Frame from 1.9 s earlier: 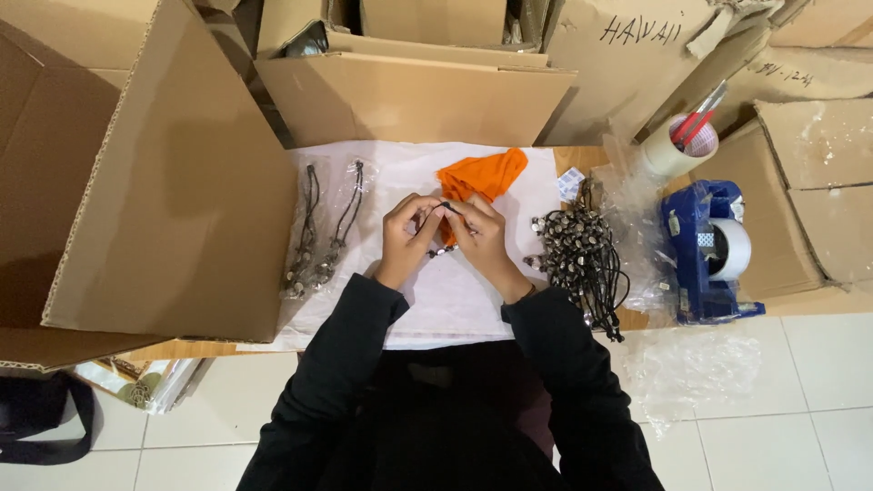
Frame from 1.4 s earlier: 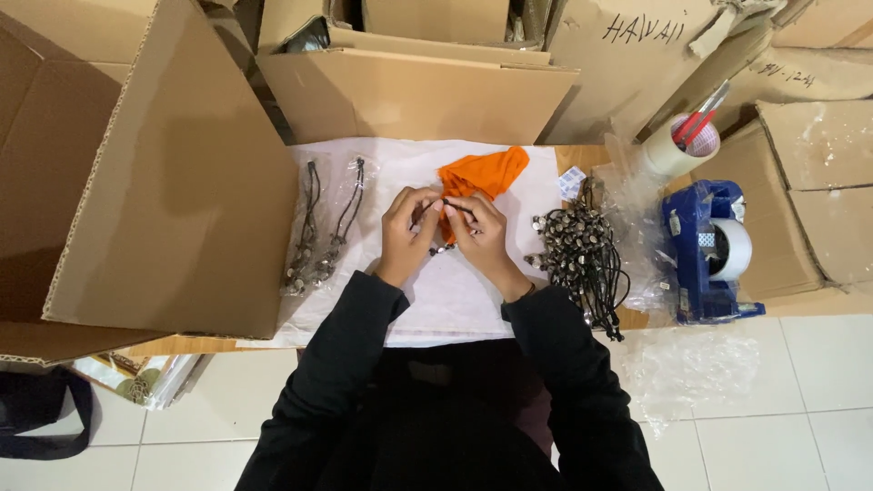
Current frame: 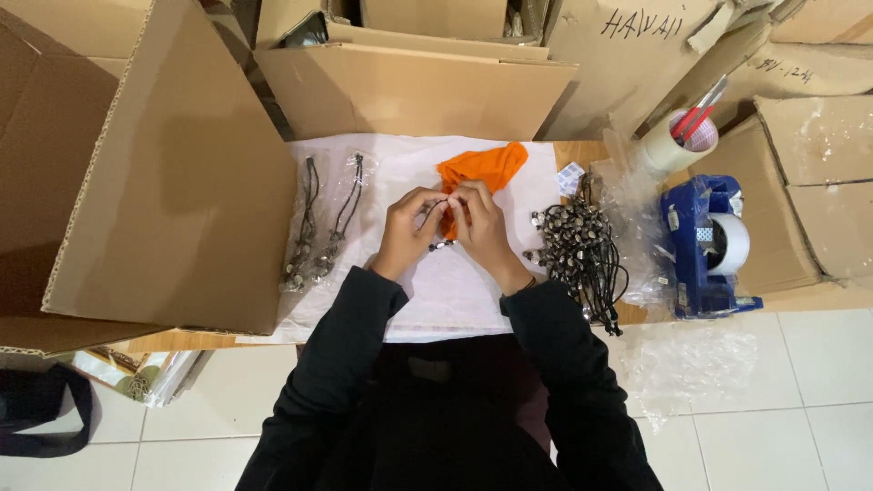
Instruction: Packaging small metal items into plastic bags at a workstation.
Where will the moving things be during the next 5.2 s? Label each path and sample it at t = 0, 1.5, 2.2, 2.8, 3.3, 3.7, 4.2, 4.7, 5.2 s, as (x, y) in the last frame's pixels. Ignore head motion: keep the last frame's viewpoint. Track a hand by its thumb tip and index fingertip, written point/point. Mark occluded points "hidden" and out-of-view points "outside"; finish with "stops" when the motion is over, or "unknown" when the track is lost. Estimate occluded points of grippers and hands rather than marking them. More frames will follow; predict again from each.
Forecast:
left hand: (444, 205)/(449, 197) (436, 198)/(440, 193) (439, 202)/(440, 191) (437, 201)/(434, 187) (438, 202)/(435, 191) (440, 200)/(440, 192) (437, 201)/(434, 189) (433, 199)/(425, 183) (435, 204)/(421, 184)
right hand: (453, 198)/(451, 200) (446, 200)/(442, 191) (447, 198)/(446, 196) (444, 199)/(444, 200) (448, 198)/(448, 201) (452, 192)/(449, 190) (447, 197)/(446, 194) (443, 200)/(440, 197) (437, 212)/(444, 206)

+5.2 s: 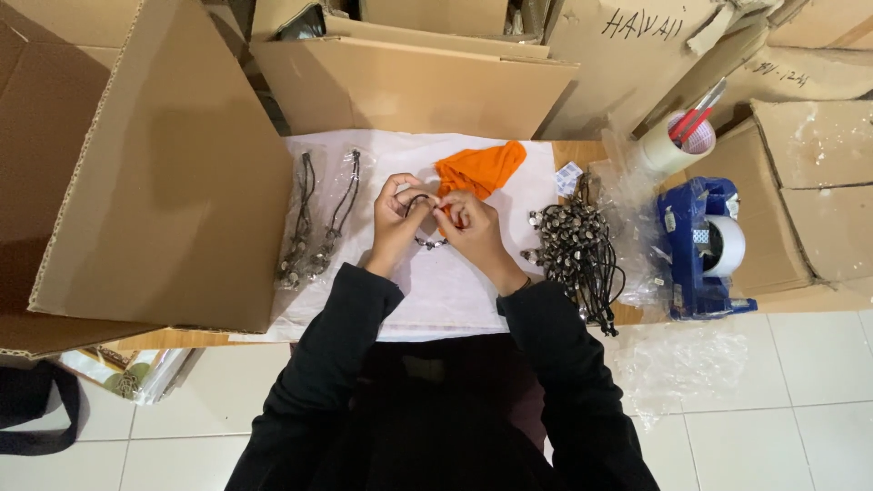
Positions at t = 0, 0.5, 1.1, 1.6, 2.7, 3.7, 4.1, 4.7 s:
orange cloth: (476, 172) (476, 172) (476, 172) (466, 179) (462, 183) stops
left hand: (433, 201)/(419, 181) (426, 199)/(412, 177) (412, 191)/(408, 177) (415, 190)/(414, 181) (431, 196)/(440, 190) (429, 202)/(428, 190) (427, 195)/(421, 179) (432, 201)/(428, 180)
right hand: (435, 210)/(443, 203) (438, 205)/(451, 217) (476, 193)/(472, 183) (476, 185)/(475, 180) (451, 197)/(455, 191) (461, 188)/(449, 198) (457, 192)/(457, 185) (457, 198)/(440, 193)

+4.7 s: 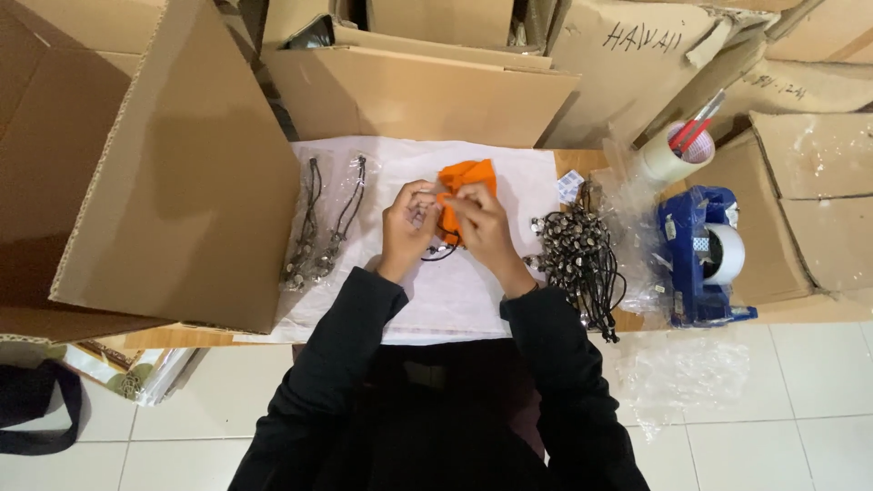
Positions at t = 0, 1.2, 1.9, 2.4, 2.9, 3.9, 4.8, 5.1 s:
right hand: (460, 203)/(443, 198) (452, 205)/(447, 198) (453, 201)/(453, 201) (471, 198)/(462, 191) (468, 188)/(460, 187) (455, 196)/(446, 197) (447, 199)/(440, 197) (455, 199)/(450, 194)

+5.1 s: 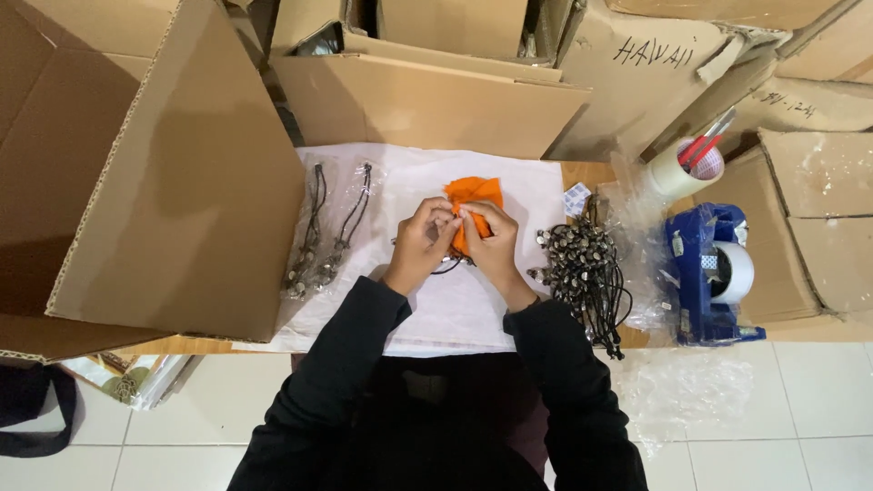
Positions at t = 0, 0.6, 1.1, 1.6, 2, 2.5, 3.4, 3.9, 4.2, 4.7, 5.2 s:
left hand: (459, 221)/(452, 208) (455, 221)/(456, 208) (451, 217)/(450, 206) (454, 220)/(455, 208) (455, 219)/(455, 207) (451, 219)/(454, 208) (452, 217)/(455, 211) (449, 217)/(454, 212) (443, 216)/(449, 210) stops
right hand: (463, 211)/(458, 206) (460, 212)/(459, 204) (479, 201)/(481, 189) (466, 211)/(477, 213) (466, 212)/(479, 219) (471, 208)/(483, 218) (464, 212)/(472, 213) (466, 212)/(477, 217) (474, 205)/(485, 212) (454, 212)/(459, 208) (456, 213)/(452, 205)

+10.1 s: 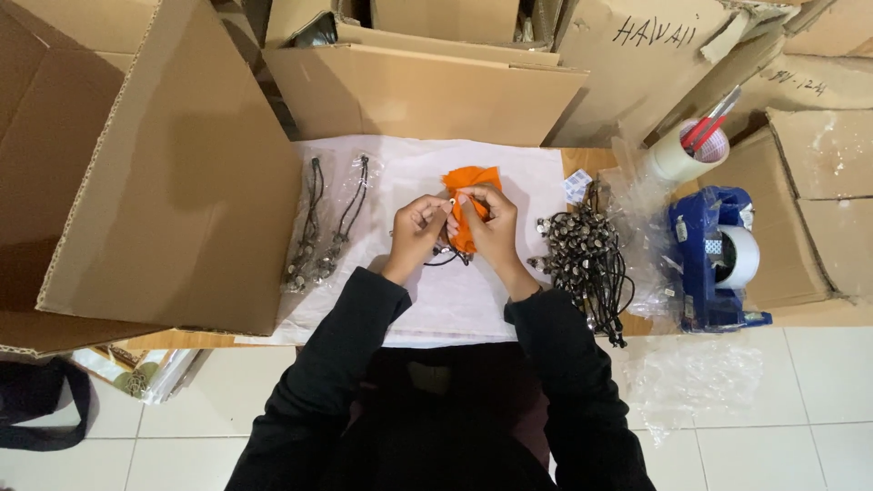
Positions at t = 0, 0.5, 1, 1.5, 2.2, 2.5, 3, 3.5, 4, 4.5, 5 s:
right hand: (462, 197)/(459, 191) (454, 201)/(452, 195) (453, 202)/(451, 197) (469, 193)/(466, 188) (457, 202)/(452, 196) (455, 200)/(453, 194) (450, 203)/(448, 202) (452, 201)/(447, 198) (449, 203)/(446, 200) (451, 202)/(448, 198) (447, 208)/(444, 206)

